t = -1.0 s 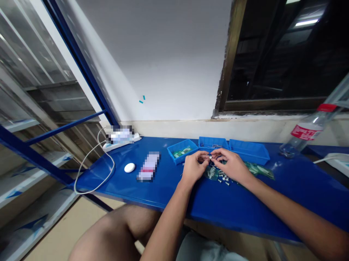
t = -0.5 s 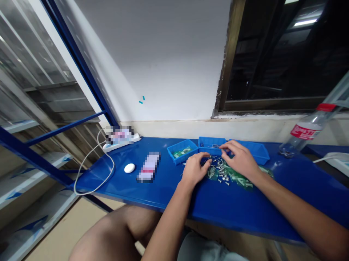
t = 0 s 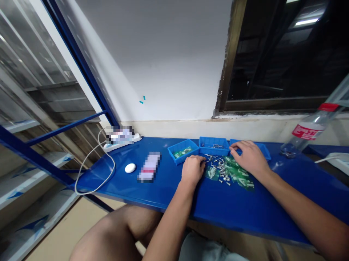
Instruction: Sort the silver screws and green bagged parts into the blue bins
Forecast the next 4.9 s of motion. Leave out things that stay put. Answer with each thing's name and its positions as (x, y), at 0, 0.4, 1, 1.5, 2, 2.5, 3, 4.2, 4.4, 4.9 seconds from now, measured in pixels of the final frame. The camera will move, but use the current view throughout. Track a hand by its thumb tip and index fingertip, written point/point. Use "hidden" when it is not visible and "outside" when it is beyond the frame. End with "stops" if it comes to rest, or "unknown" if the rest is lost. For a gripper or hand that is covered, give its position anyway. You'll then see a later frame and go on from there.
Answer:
small silver screw: hidden hidden (212, 157) (214, 154) (210, 158) (212, 159) (211, 158) (219, 149) (221, 147) hidden
left hand: (205, 163)/(207, 160) (203, 161)/(207, 161) (210, 157)/(211, 156) (214, 157)/(211, 151) (211, 160)/(208, 147) (213, 166)/(215, 153) (212, 158)/(208, 146) (209, 157)/(207, 151) (205, 157)/(206, 152) (205, 157)/(207, 154)
right hand: (231, 149)/(232, 150) (219, 156)/(217, 157) (216, 159)/(215, 159) (219, 160)/(215, 154) (214, 161)/(212, 160) (215, 161)/(216, 163) (214, 161)/(212, 163) (221, 151)/(219, 153) (222, 149)/(223, 154) (212, 162)/(208, 162)

